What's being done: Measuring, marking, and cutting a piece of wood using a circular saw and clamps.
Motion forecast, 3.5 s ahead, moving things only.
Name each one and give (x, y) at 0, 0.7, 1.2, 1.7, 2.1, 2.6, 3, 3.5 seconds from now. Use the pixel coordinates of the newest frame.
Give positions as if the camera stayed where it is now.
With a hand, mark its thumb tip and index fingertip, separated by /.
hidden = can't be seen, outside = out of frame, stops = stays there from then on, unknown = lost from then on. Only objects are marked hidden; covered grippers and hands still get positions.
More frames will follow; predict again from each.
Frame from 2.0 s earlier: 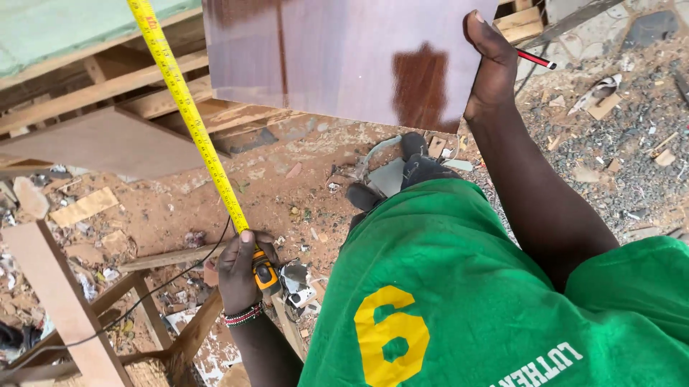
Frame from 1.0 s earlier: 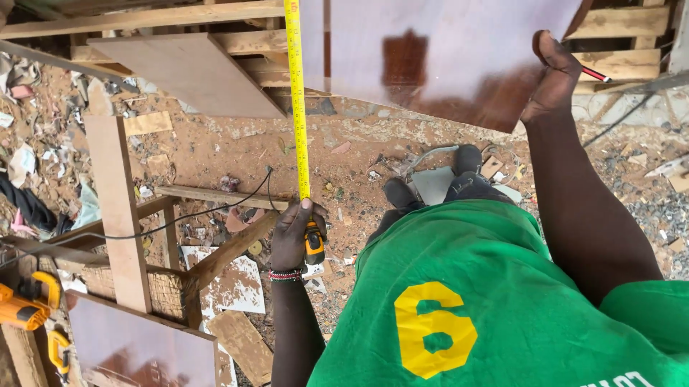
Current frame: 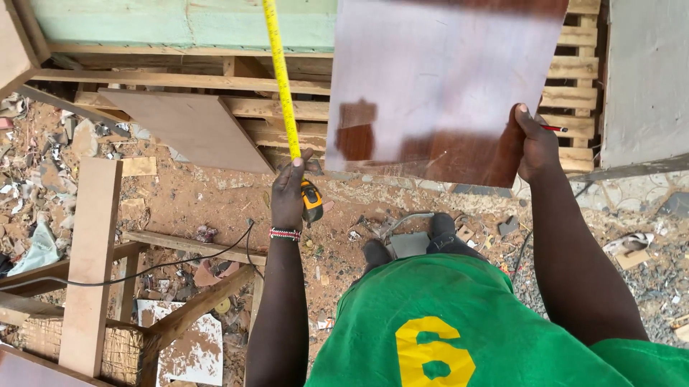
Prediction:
yellow and black tape measure: (310, 200) (347, 145) (296, 131) (329, 163) (332, 170) (328, 189) (327, 190) (306, 195)
red carpenter pencil: (552, 128) (556, 133) (587, 58) (621, 110) (613, 110) (589, 99) (583, 104) (583, 96)
glossy brown wood panel: (441, 86) (444, 96) (491, 116) (492, 114) (472, 90) (432, 90) (427, 89) (424, 115)
left hand: (295, 162)/(311, 159) (313, 117)/(335, 126) (272, 98)/(318, 105) (290, 120)/(311, 141) (294, 128)/(313, 148) (292, 144)/(311, 163) (291, 147)/(309, 165) (291, 139)/(301, 169)
right hand: (522, 111)/(517, 112) (555, 102)/(525, 115) (567, 90)/(564, 59) (581, 78)/(570, 105) (571, 87)/(569, 100) (551, 81)/(533, 86) (548, 84)/(547, 99) (542, 88)/(545, 83)

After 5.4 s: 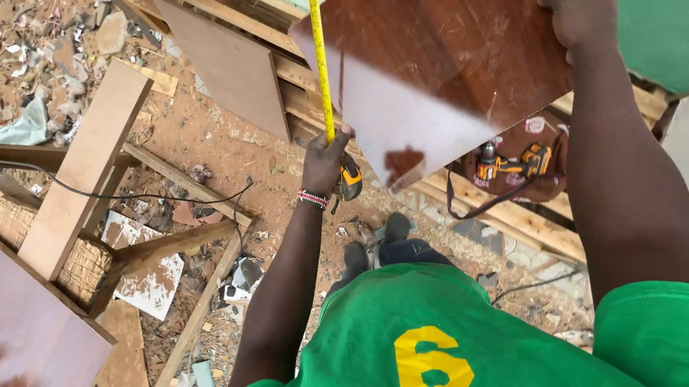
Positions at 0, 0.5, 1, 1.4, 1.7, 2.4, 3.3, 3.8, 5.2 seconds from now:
yellow and black tape measure: (349, 177) (361, 151) (361, 204) (372, 193) (341, 214) (297, 261) (300, 262) (300, 262) (175, 331)
glossy brown wood panel: (436, 65) (455, 38) (451, 42) (451, 42) (451, 42) (451, 42) (451, 42) (451, 42) hidden
left hand: (343, 125)/(351, 140) (350, 94)/(357, 110) (392, 144)/(381, 170) (414, 136)/(392, 183) (382, 163)/(361, 198) (340, 208)/(340, 250) (343, 208)/(340, 248) (344, 209)/(338, 248) (139, 305)/(155, 301)

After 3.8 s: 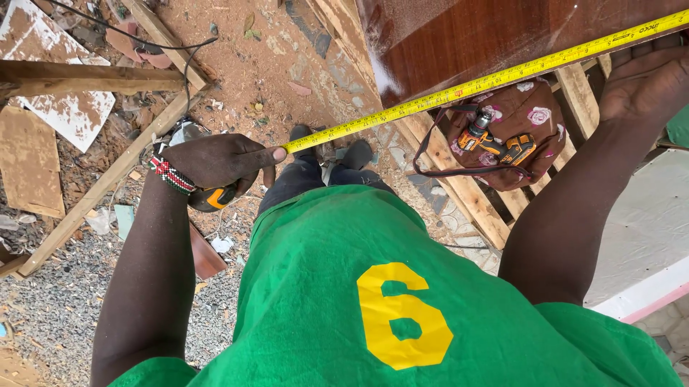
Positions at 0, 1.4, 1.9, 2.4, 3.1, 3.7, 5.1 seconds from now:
yellow and black tape measure: (213, 197) (58, 201) (33, 208) (20, 211) (40, 196) (47, 200) outside
left hand: (286, 155)/(266, 191) (8, 158)/(34, 160) outside/(17, 172) outside/(15, 183) (2, 160)/(37, 167) (8, 163)/(45, 169) outside

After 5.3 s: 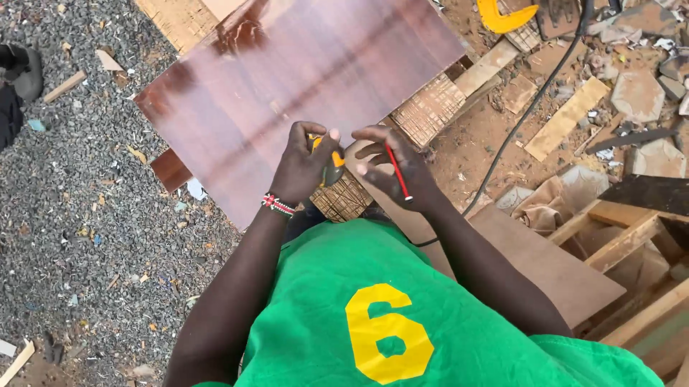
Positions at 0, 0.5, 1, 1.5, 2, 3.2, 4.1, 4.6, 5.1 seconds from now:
yellow and black tape measure: (328, 159) (467, 92) (526, 3) (546, 5) (551, 3) hidden hidden (554, 8) (554, 8)
red carpenter pencil: (397, 171) (467, 104) (512, 16) (536, 15) (540, 21) (481, 145) (468, 150) (458, 154) (459, 159)
glossy brown rectangular wood panel: (301, 99) (301, 99) (301, 99) (301, 99) (301, 99) (199, 162) (223, 195) (252, 145) (299, 101)
long tan MDF strip: (388, 188) (388, 188) (388, 188) (388, 188) (388, 188) (293, 28) (293, 61) (293, 87) (303, 90)
left hand: (333, 133)/(324, 132) (306, 159)/(306, 143) (231, 220)/(238, 215) (225, 231)/(233, 228) (220, 206)/(217, 215) (111, 253)/(160, 256) (148, 257)/(189, 263) (169, 230)/(204, 241) (203, 180)/(235, 182)
right hand: (360, 170)/(361, 133) (449, 105)/(476, 76) (517, 15)/outside (536, 0)/outside outside (450, 139)/(464, 167) unknown

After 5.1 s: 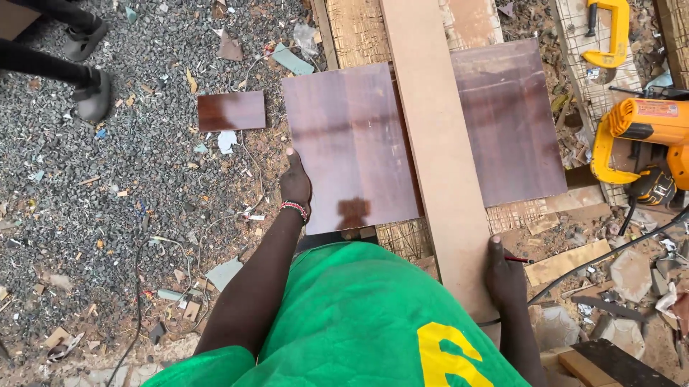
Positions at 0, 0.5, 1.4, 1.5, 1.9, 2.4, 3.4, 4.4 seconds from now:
red carpenter pencil: (517, 259) (515, 263) (515, 267) (515, 267) (513, 266) (514, 268) (501, 240) (497, 238)
glossy brown rectangular wood panel: (424, 140) (430, 132) (427, 126) (426, 125) (434, 125) (428, 127) (431, 141) (430, 141)
long tan MDF strip: (436, 134) (435, 135) (436, 129) (435, 129) (436, 130) (432, 135) (443, 167) (443, 164)
left hand: (291, 152)/(305, 167) (298, 150)/(318, 183) (299, 148)/(310, 183) (299, 149)/(310, 184) (309, 147)/(318, 182) (301, 152)/(314, 180) (309, 141)/(314, 153) (309, 143)/(317, 155)
right hand: (496, 235)/(483, 255) (495, 237)/(484, 259) (498, 239)/(484, 260) (498, 239)/(485, 261) (497, 238)/(484, 258) (499, 243)/(486, 263) (492, 215)/(476, 230) (491, 216)/(477, 230)

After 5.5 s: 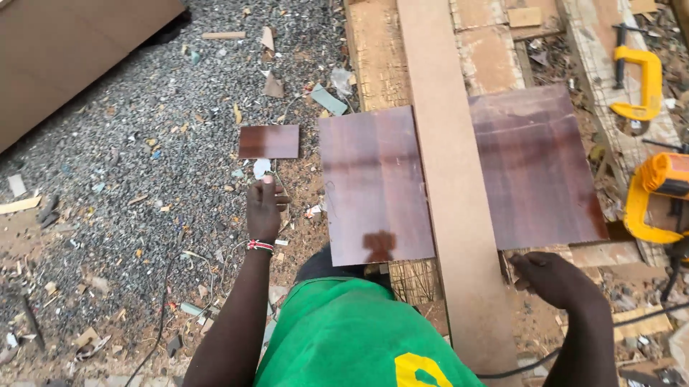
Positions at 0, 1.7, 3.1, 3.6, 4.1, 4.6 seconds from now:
red carpenter pencil: hidden hidden (402, 267) (396, 276) (441, 275) (601, 312)
yellow C-clamp: (639, 83) hidden (346, 279) (333, 280) (386, 284) (532, 267)
left hand: (268, 178)/(273, 186) (289, 211)/(300, 220) (270, 308)/(311, 282) (267, 298)/(283, 289) (326, 293)/(352, 270) (409, 261)/(410, 239)

